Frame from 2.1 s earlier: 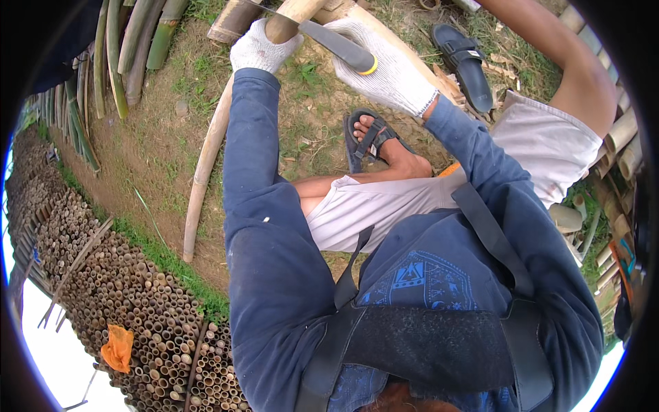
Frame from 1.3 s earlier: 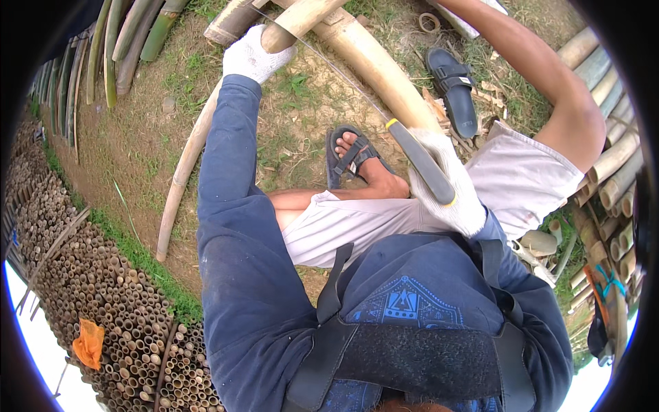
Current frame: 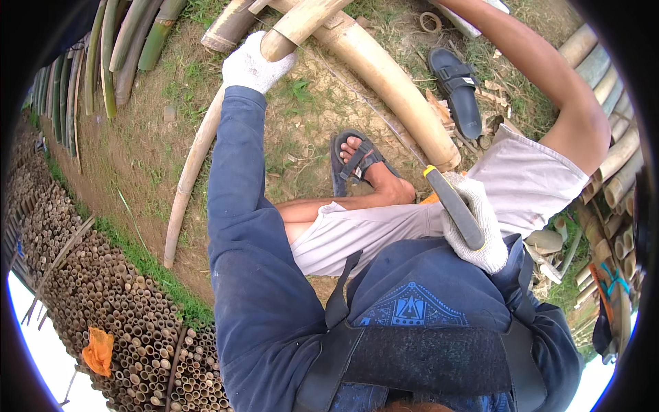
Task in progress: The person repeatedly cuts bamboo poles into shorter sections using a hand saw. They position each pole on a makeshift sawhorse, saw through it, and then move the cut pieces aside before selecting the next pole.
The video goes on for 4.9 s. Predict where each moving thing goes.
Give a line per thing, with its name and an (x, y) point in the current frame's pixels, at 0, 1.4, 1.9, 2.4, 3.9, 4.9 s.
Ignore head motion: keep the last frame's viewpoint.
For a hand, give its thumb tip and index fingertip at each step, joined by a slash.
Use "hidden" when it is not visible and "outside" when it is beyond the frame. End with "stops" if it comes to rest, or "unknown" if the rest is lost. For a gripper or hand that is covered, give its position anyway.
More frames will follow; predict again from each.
hand saw with yellow and black handle: (412, 157) (298, 45) (323, 59) (381, 117) (300, 55) (318, 76)
weathered tan bamboo pole: (317, 12) outside outside outside outside outside
short bamboo end piece: (276, 45) (274, 43) (278, 45) (278, 45) (255, 53) (575, 159)
left hand: (295, 53)/(266, 36) (295, 53)/(266, 34) (295, 54)/(268, 36) (295, 55)/(267, 36) (276, 63)/(246, 41) (286, 20)/(289, 14)
right hand: (441, 209)/(442, 173) (326, 88)/(324, 58) (352, 102)/(349, 71) (416, 167)/(411, 133) (343, 108)/(335, 77) (574, 174)/(559, 126)

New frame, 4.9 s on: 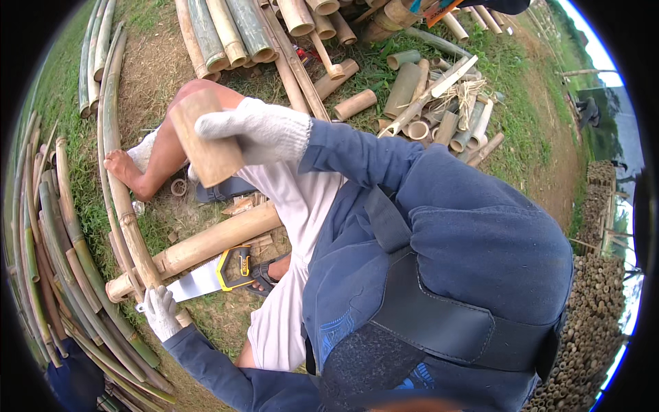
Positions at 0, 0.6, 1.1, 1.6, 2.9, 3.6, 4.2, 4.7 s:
weathered tan bamboo pole: (115, 175) (115, 175) (115, 175) (115, 175) (146, 172) (109, 299) (215, 395) (245, 375)
left hand: (150, 293)/(150, 285) (111, 302)/(97, 304) unknown
right hand: (200, 161)/(187, 159) (399, 22)/(400, 17) unknown

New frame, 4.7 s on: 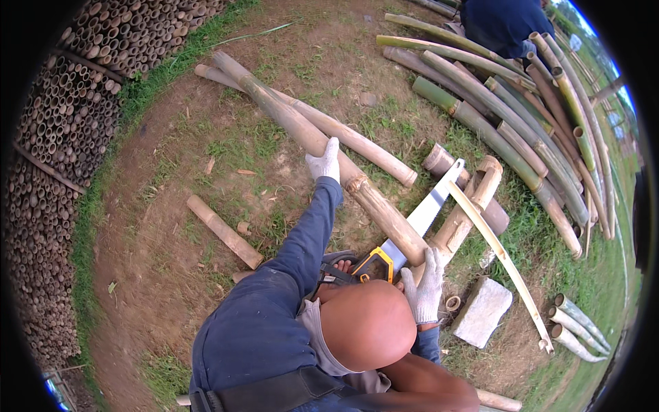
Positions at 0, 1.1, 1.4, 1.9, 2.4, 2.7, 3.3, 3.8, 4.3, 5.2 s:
weathered tan bamboo pole: (314, 142) (357, 82) (363, 84) (394, 143) (401, 163) stops
green and yellow bamboo pole: hidden hidden hidden outside outside outside outside outside outside (522, 391)
left hand: (332, 136)/(312, 144) (377, 128)/(392, 103) (390, 124)/(393, 105) (385, 131)/(380, 119) (354, 159)/(356, 142) (359, 147)/(363, 129) (444, 166)/(461, 139) (469, 375)/(494, 365) (439, 406)/(472, 387) (407, 278)/(449, 255)
right hand: (401, 272)/(427, 251) (401, 312)/(414, 297) (400, 312)/(412, 298) (409, 316)/(418, 311) outside outside outside outside outside outside

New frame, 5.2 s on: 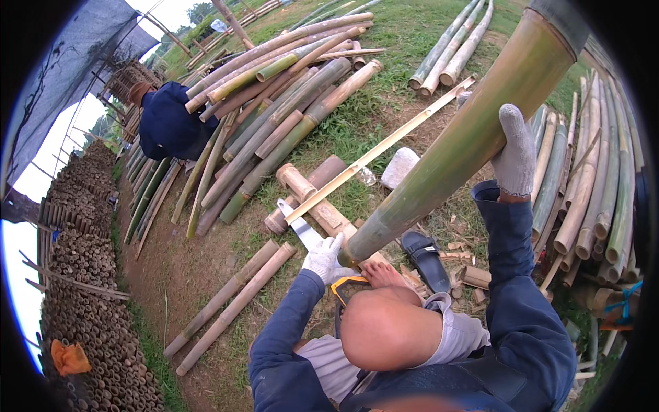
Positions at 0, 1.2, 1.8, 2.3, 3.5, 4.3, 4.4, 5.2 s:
long split bamboo strip: (381, 147) (381, 147) (381, 147) (360, 154) (383, 168) (368, 190) (364, 195) (373, 168)
green and yellow bamboo pole: (479, 129) (364, 189) (369, 197) (364, 192) (365, 184) (357, 202) (352, 207) (366, 199)
left hand: (351, 269)/(336, 230) (299, 233)/(311, 237) (308, 269)/(292, 245) (333, 225)/(318, 209) (319, 251)/(309, 236) (319, 255)/(311, 234) (321, 253)/(312, 232) (309, 249)/(299, 230)
right hand: (506, 104)/(493, 86) (389, 179)/(377, 164) (395, 181)/(407, 171) (401, 156)/(413, 154) (395, 156)/(398, 158) (394, 163)/(398, 163) (390, 163)/(397, 159) (379, 163)/(393, 163)

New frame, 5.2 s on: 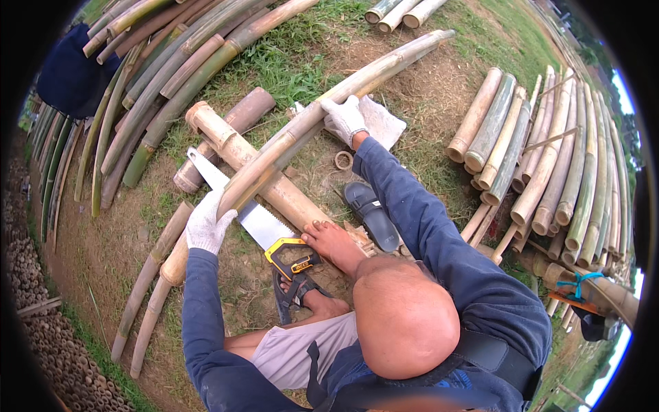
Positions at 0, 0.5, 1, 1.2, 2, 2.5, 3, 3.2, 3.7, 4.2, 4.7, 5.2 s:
hand saw with yellow and black handle: (257, 221) (257, 221) (257, 221) (257, 221) (257, 221) (257, 221) (257, 221) (257, 221) (264, 216) (269, 235) (413, 292) (251, 232)
long split bamboo strip: (324, 108) (330, 98) (342, 108) (343, 97) (327, 104) (322, 126) (303, 150) (298, 143) stops
left hand: (234, 213)/(218, 190) (230, 215)/(214, 192) (236, 230)/(216, 192) (250, 214)/(230, 175) (266, 178)/(251, 166) (269, 172)/(254, 160) (266, 187)/(249, 162) (235, 216)/(219, 188) (196, 240)/(191, 235) (185, 244)/(186, 230) (173, 234)/(173, 231) (203, 227)/(187, 212)
right hand: (322, 100)/(338, 101) (315, 102)/(339, 97) (305, 109)/(338, 119) (319, 95)/(353, 100) (327, 85)/(367, 81) (433, 206)/(436, 191) (528, 237)/(541, 199) (297, 270)/(287, 245) (300, 270)/(289, 256) (308, 294)/(300, 282) (443, 331)/(440, 298) (287, 304)/(285, 278)

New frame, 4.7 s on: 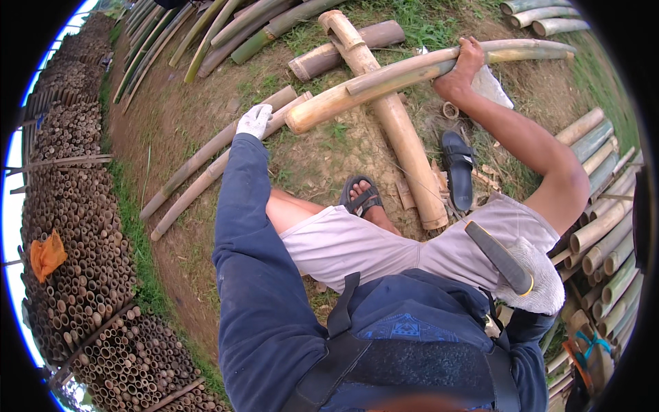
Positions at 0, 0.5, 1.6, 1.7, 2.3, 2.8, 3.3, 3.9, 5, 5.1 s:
hand saw with yellow and black handle: (478, 235) (356, 118) (380, 162) (380, 153) (377, 140) (358, 107) (342, 82) (339, 82) (345, 85) (346, 91)
green and yellow bamboo pole: (422, 74) (425, 73) (426, 71) (426, 71) (430, 63) (433, 61) (427, 59) (425, 60) (429, 56) (430, 56)
left hand: (269, 107)/(268, 107) (305, 106)/(293, 90) (336, 121)/(321, 93) (336, 121)/(320, 94) (336, 119)/(320, 90) (334, 117)/(319, 90) stops
right hand: (489, 288)/(499, 251) (367, 183)/(374, 162) (384, 208)/(394, 181) (381, 203)/(391, 177) (387, 189)/(395, 163) (374, 151)/(381, 132) (357, 118)/(364, 100) (353, 118)/(362, 99) (356, 127)/(365, 106) (360, 133)/(369, 113)

